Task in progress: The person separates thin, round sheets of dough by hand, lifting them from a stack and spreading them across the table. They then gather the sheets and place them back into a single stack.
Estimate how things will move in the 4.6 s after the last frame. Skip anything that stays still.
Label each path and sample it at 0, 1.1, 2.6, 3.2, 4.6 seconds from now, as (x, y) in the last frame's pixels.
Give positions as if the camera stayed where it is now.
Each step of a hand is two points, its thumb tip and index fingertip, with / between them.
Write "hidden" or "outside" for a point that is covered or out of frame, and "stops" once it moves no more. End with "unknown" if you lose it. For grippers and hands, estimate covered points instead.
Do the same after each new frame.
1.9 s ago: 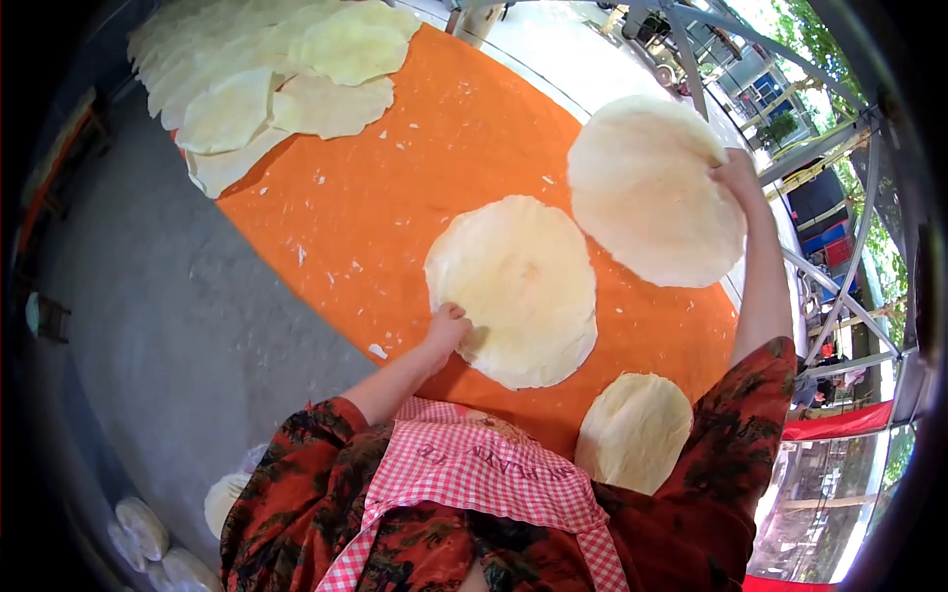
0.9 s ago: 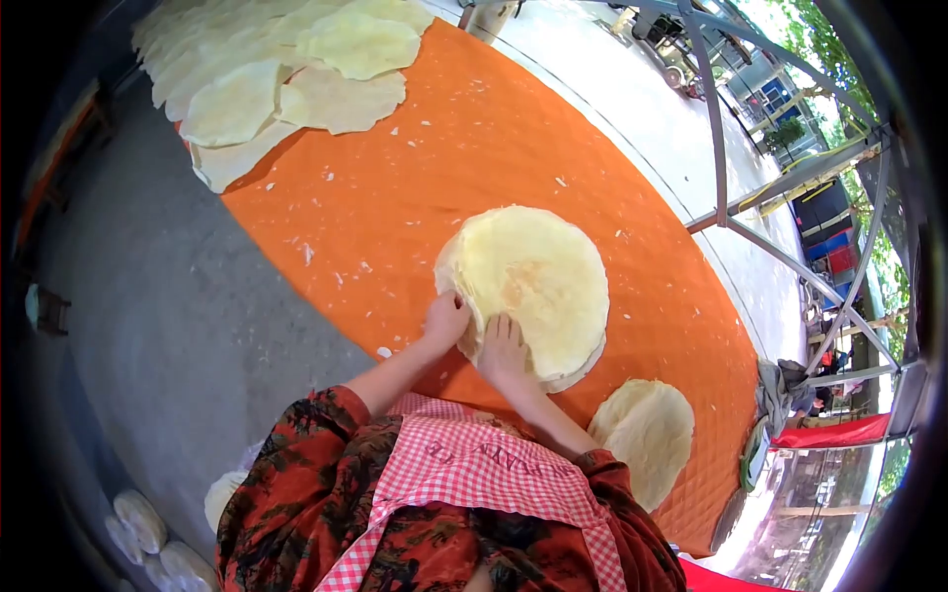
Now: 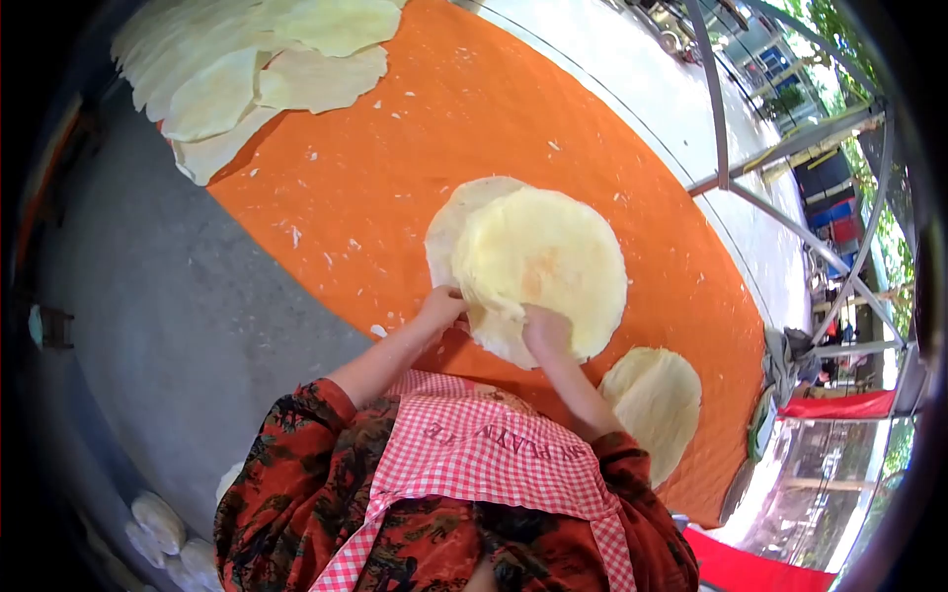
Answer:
stack of round dough sheets: (541, 274) (542, 273) (580, 243) (574, 267) (531, 295)
left hand: (470, 305)/(470, 299) (485, 302)/(480, 296) (478, 308)/(480, 303) (494, 205)/(546, 223) (475, 291)/(477, 268)
right hand: (530, 321)/(521, 313) (500, 318)/(513, 296) (604, 253)/(591, 242) (585, 337)/(577, 321) (583, 274)/(586, 269)

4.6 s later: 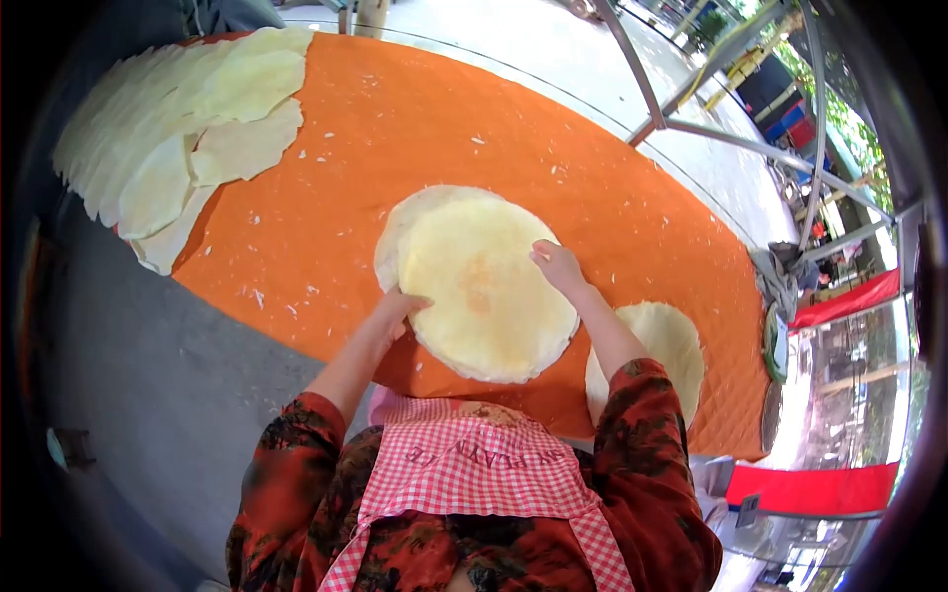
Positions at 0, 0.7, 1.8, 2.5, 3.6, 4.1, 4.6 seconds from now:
stack of round dough sheets: (487, 289) (480, 291) (595, 237) (495, 288) (499, 309) stops
left hand: (430, 301)/(429, 278) (434, 304)/(418, 284) (454, 278)/(442, 275) (434, 274)/(419, 271) (442, 255)/(432, 265) (450, 279)/(427, 265) (449, 289)/(444, 270)
right hand: (533, 254)/(536, 248) (478, 222)/(482, 208) (664, 192)/(650, 159) (576, 308)/(560, 302) (564, 351)/(560, 340) (567, 343)/(560, 339) (571, 349)/(582, 335)

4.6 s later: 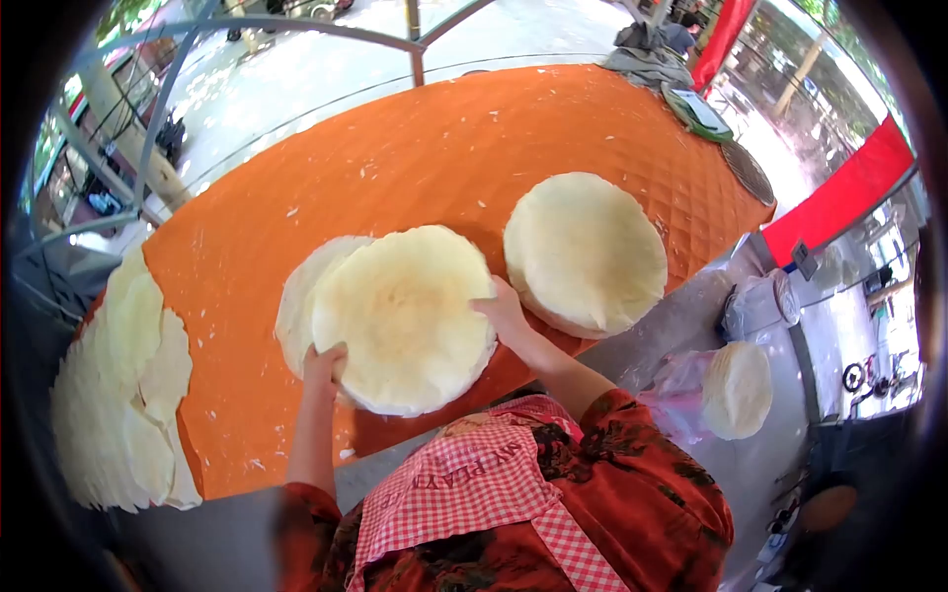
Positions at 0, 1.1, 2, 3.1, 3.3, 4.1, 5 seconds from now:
stack of round dough sheets: (404, 318) (586, 251) stops
thin bunch of round dough sheets: (301, 300) (301, 300) (301, 300) (365, 296) (357, 276) (370, 302) (389, 312)
left hand: (341, 349)/(331, 337) (525, 250)/(512, 247) (583, 303)/(572, 276) (336, 402)/(333, 400) (329, 397)/(320, 395) (328, 378)/(320, 378) (321, 391)/(324, 390)
right hand: (472, 304)/(474, 283) (662, 256)/(658, 250) (544, 220)/(544, 196) (360, 269)/(354, 274) (331, 295)/(320, 297) (315, 374)/(316, 347) (427, 311)/(425, 305)

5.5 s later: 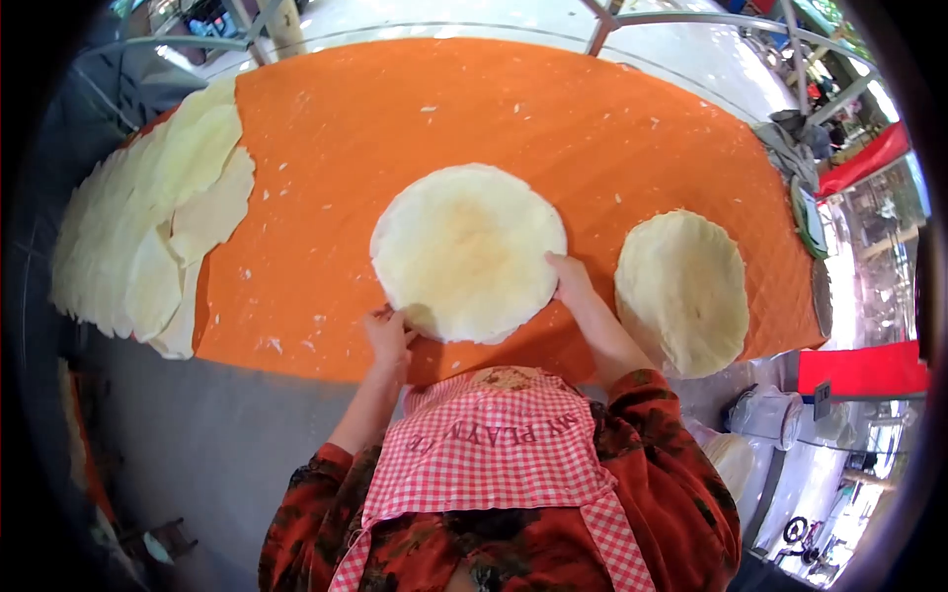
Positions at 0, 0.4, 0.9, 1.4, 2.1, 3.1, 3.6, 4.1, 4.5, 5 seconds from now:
thin bunch of round dough sheets: (468, 253) (468, 253) (493, 243) (720, 273) (666, 279) stops
pale round dough sheet: (153, 283) (153, 283) (153, 283) (153, 283) (153, 283) (153, 283) (153, 283) (124, 282) (167, 296) (162, 295)
beige round dough sheet: (179, 329) (179, 329) (179, 329) (179, 329) (179, 329) (179, 329) (179, 329) (179, 329) (179, 329) (166, 310)
left hand: (405, 306)/(392, 306) (412, 309)/(405, 308) (416, 293)/(410, 291) (699, 319)/(687, 293) (694, 325)/(698, 290) (359, 464)/(361, 468) (270, 464)/(272, 464) (171, 380)/(174, 376) (153, 354)/(160, 346) (145, 344)/(153, 342)
right hand: (547, 253)/(540, 257) (548, 261)/(539, 264) (574, 231)/(571, 218) (777, 302)/(773, 292) (755, 307)/(769, 296) (378, 396)/(366, 381) (176, 344)/(172, 341) (118, 284)/(117, 282) (163, 342)/(161, 341) (150, 352)/(148, 338)

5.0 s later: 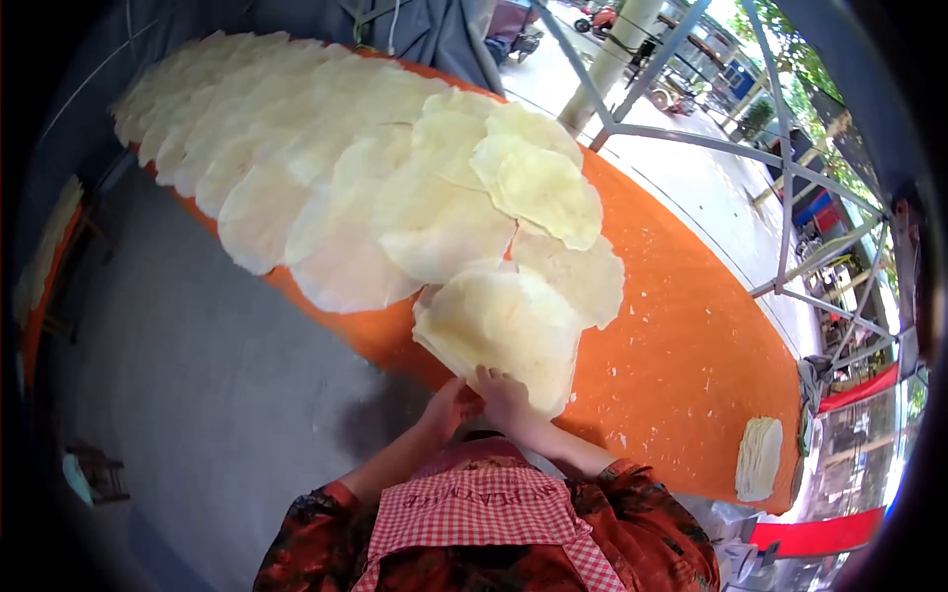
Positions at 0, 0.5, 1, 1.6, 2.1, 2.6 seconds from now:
pale round dough sheet: (504, 329) (568, 197) (546, 186) (553, 179) (544, 153) (538, 172)
beige round dough sheet: (490, 345) (558, 213) (543, 201) (551, 199) (544, 170) (536, 186)
yellowish round dough sheet: (538, 189) (538, 189) (538, 189) (538, 189) (504, 170) (505, 171)
left hand: (461, 377)/(479, 382) (483, 282)/(493, 285) (519, 194)/(517, 195) (516, 196)/(512, 201) (500, 190)/(499, 193) (499, 169)/(509, 177)
right hand: (481, 397)/(483, 376) (632, 165)/(622, 146) (571, 223)/(569, 214) (568, 220)/(566, 199) (543, 183)/(541, 178) (529, 199)/(530, 193)

